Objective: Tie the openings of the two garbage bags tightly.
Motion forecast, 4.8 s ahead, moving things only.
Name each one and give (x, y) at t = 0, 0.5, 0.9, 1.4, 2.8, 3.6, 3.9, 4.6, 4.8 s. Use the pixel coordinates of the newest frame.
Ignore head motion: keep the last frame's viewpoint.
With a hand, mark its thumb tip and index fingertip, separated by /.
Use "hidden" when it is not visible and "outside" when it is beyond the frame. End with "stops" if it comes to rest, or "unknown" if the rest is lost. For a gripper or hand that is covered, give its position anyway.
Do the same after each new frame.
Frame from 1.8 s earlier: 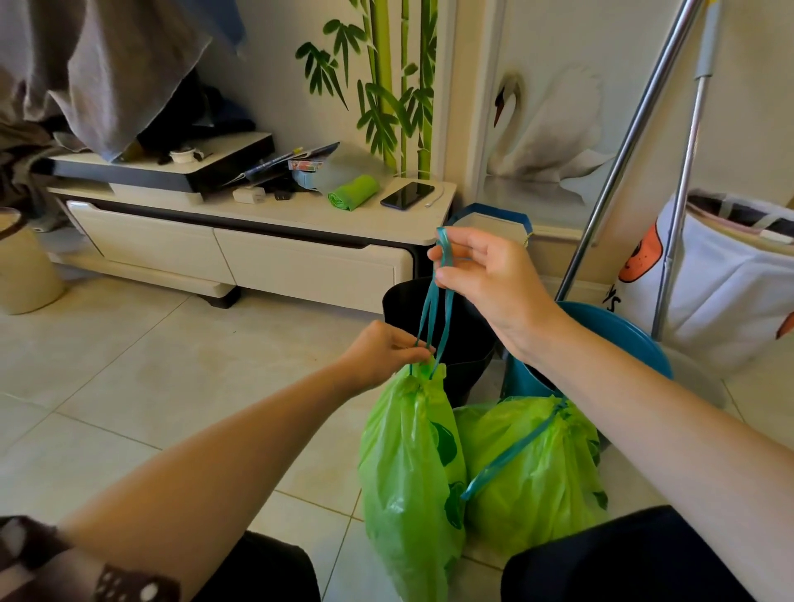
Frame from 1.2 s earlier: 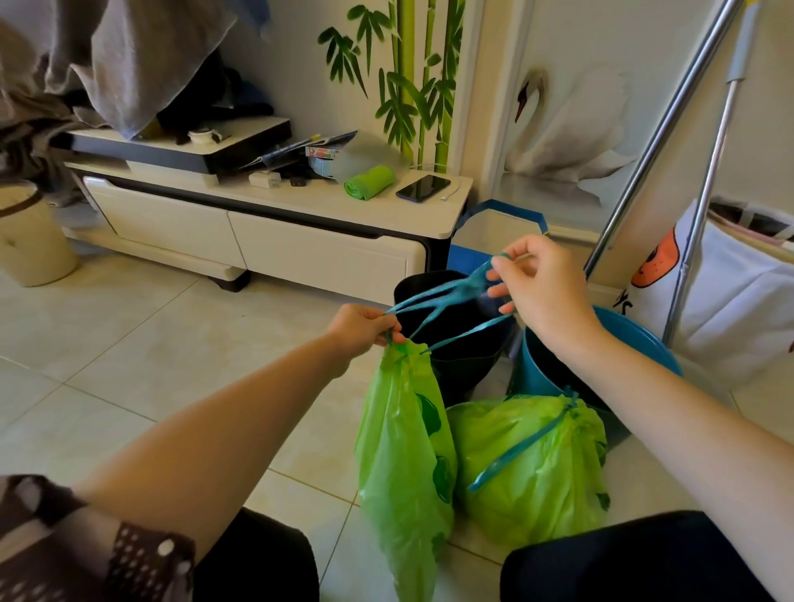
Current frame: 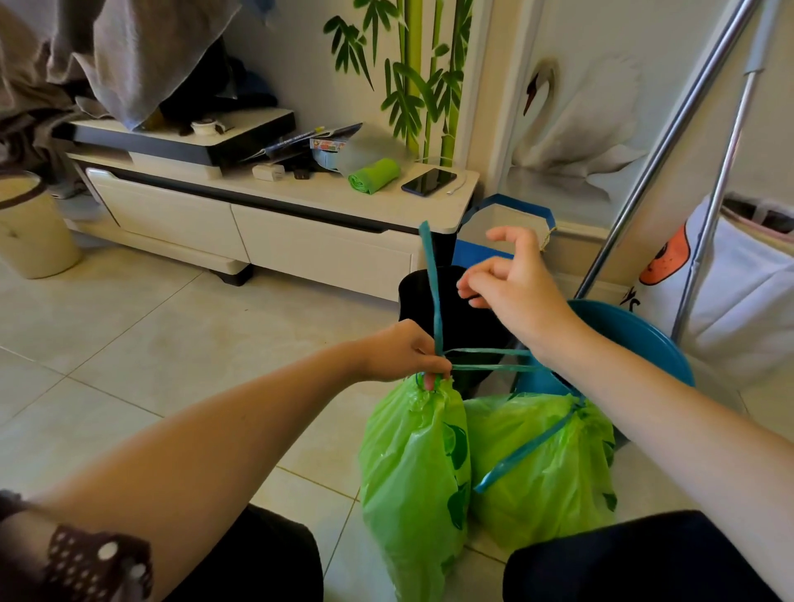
slim green drawstring garbage bag: (416, 479) (416, 469) (411, 459) (417, 474) (419, 475) (419, 472) stops
left hand: (453, 363)/(438, 386) (435, 343)/(438, 365) (416, 332)/(422, 342) (423, 360)/(423, 354) (420, 356)/(411, 352) (424, 361)/(423, 359) (429, 367)/(424, 364) (416, 366)/(413, 364) (419, 367)/(416, 364)
right hand: (472, 273)/(482, 243) (455, 326)/(456, 352) (474, 343)/(469, 374) (432, 366)/(421, 358) (425, 363)/(418, 356) (423, 355)/(430, 353) (450, 354)/(439, 352) (464, 341)/(459, 341) (482, 324)/(476, 324)

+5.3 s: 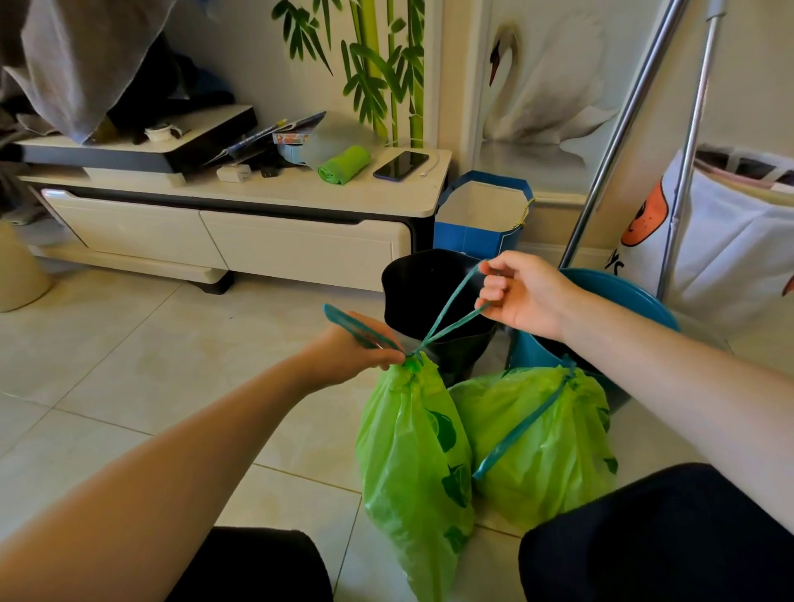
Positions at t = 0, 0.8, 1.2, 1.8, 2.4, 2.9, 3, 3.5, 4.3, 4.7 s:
slim green drawstring garbage bag: (414, 462) (417, 465) (414, 451) (424, 443) (427, 451) stops
left hand: (403, 356)/(400, 355) (322, 373)/(308, 390) (366, 249)/(375, 256) (426, 237)/(444, 244) (429, 240)/(447, 248) (438, 245)/(457, 254) (438, 247)/(456, 255) (432, 247)/(449, 253) (428, 246)/(446, 251) (424, 243)/(442, 247)
right hand: (487, 265)/(484, 271) (506, 299)/(504, 305) (473, 248)/(452, 251) (464, 288)/(442, 285) (583, 347)/(558, 350) (579, 373)/(553, 371) (588, 366)/(545, 348) (546, 366)/(543, 345) (526, 427)/(505, 404) (507, 349)/(508, 350)

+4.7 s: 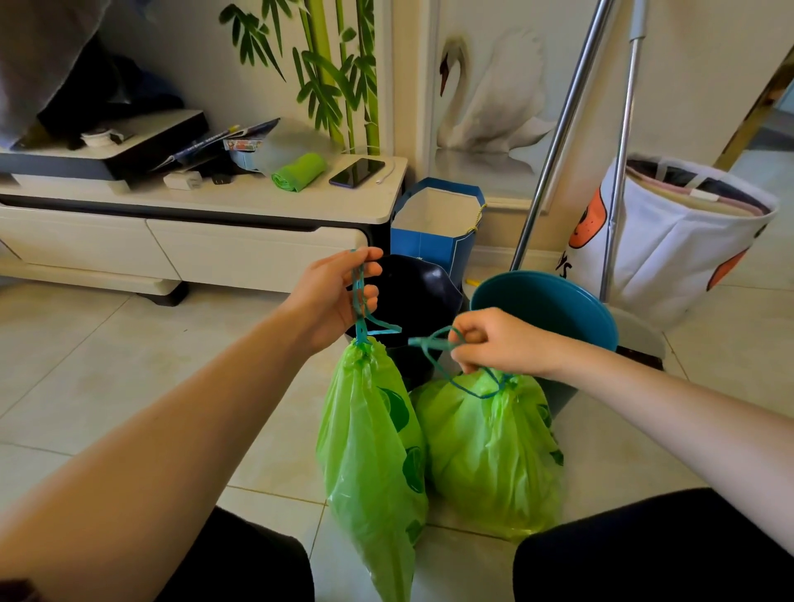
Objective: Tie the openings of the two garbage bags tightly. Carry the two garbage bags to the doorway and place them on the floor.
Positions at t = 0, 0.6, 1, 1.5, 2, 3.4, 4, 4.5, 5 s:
slim green drawstring garbage bag: (373, 454) (374, 372) (379, 310) outside hidden hidden hidden hidden hidden
plump green drawstring garbage bag: (491, 451) (478, 383) (485, 338) (576, 159) hidden hidden hidden hidden hidden
left hand: (368, 250)/(385, 254) (410, 264)/(419, 268) (379, 258)/(380, 259) (468, 10)/outside unknown
right hand: (451, 351)/(451, 353) (431, 266)/(443, 263) (478, 272)/(481, 271) outside unknown

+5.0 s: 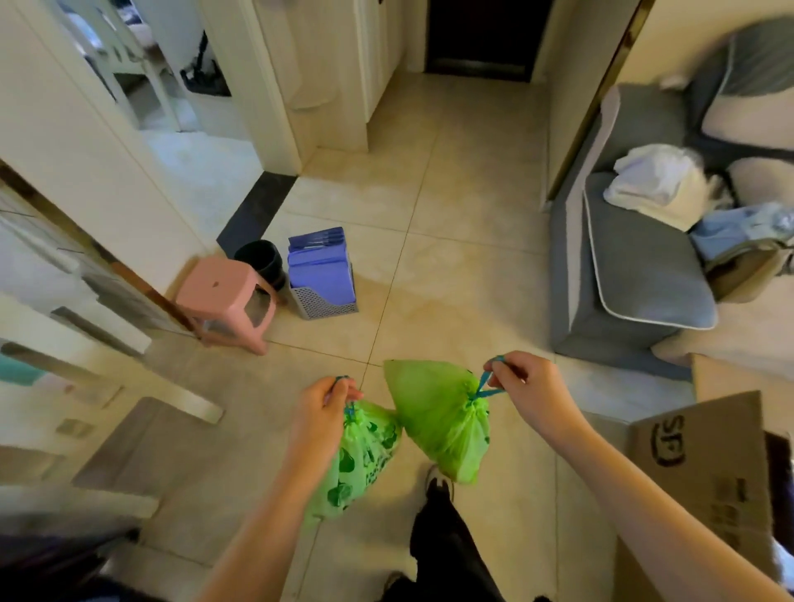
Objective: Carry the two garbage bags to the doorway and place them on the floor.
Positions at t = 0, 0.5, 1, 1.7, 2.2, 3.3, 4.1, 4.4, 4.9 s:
slim green drawstring garbage bag: (357, 453) (399, 263) (415, 159) (437, 68) (441, 29) outside outside outside outside
plump green drawstring garbage bag: (442, 413) (470, 224) (476, 117) (490, 32) outside outside outside outside outside
left hand: (344, 373)/(360, 379) (393, 196)/(405, 198) (418, 96)/(426, 95) (436, 12)/(441, 15) outside outside outside outside outside
right hand: (497, 362)/(485, 369) (498, 191)/(491, 195) (509, 92)/(500, 84) (510, 11)/(505, 8) outside outside outside outside outside

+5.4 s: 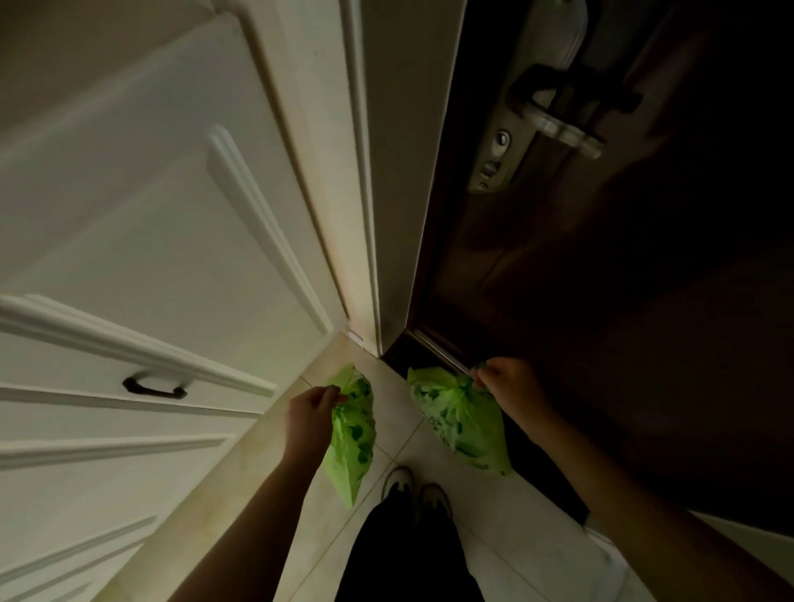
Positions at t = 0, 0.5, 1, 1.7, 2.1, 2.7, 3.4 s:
slim green drawstring garbage bag: (350, 431) (354, 413) (357, 435) (361, 389) (359, 367) (353, 380) (353, 380)
plump green drawstring garbage bag: (460, 416) (429, 378) (412, 372) (409, 353) (409, 342) (410, 353) (425, 367)
left hand: (335, 388)/(344, 392) (329, 400)/(337, 397) (322, 416)/(329, 414) (328, 349)/(334, 348) (332, 320)/(338, 322) (341, 342)/(337, 335) (333, 402)/(334, 392)
right hand: (478, 373)/(475, 386) (436, 361)/(437, 373) (428, 355)/(425, 361) (405, 309)/(406, 310) (406, 287)/(408, 293) (418, 305)/(417, 306) (447, 334)/(446, 332)

